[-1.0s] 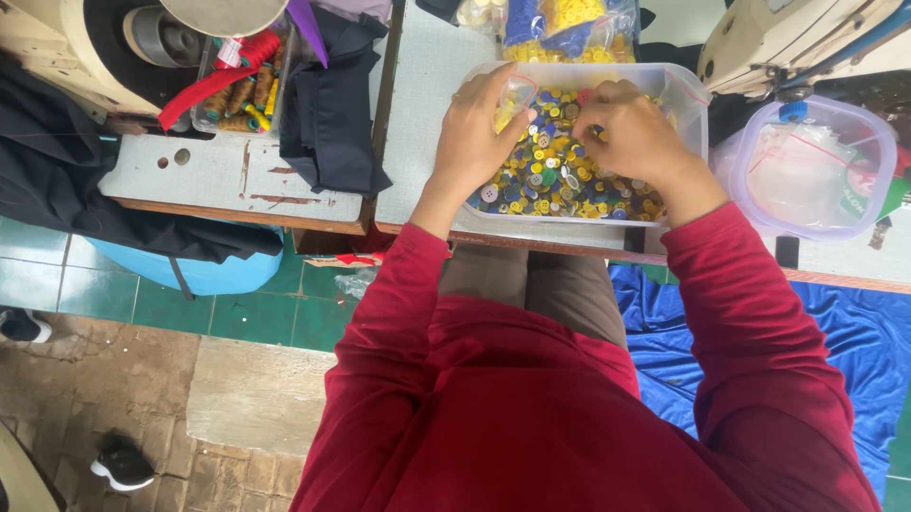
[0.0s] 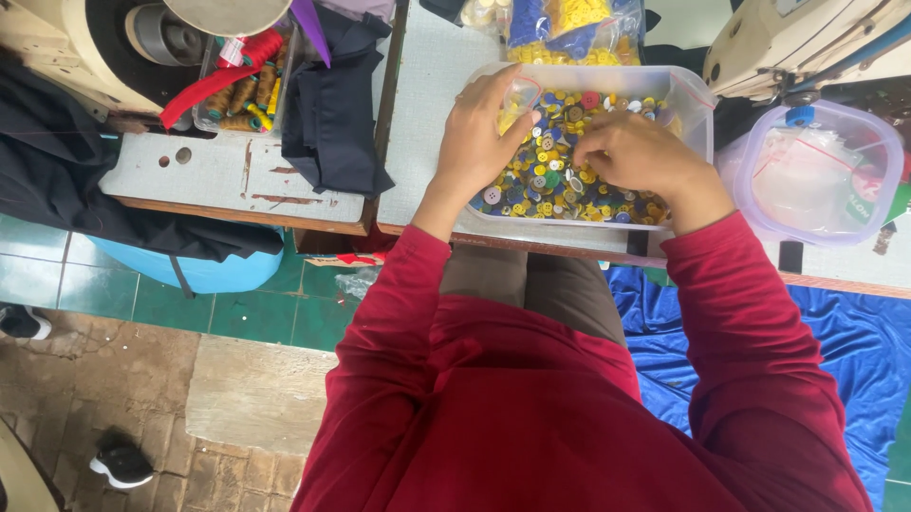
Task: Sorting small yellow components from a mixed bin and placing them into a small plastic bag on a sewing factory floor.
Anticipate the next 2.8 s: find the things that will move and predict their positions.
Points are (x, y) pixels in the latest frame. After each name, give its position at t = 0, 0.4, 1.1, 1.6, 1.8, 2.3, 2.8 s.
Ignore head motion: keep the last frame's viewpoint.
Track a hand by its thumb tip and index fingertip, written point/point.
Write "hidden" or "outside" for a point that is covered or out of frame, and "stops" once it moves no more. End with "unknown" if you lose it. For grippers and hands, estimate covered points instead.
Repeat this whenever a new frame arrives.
small yellow button: hidden hidden hidden hidden (575, 143) (523, 105) hidden
right hand: (589, 155)/(576, 167) (589, 140)/(575, 145) (589, 148)/(582, 153) (579, 149)/(582, 155) (581, 139)/(581, 145) (534, 109)/(523, 113) (548, 140)/(547, 141)

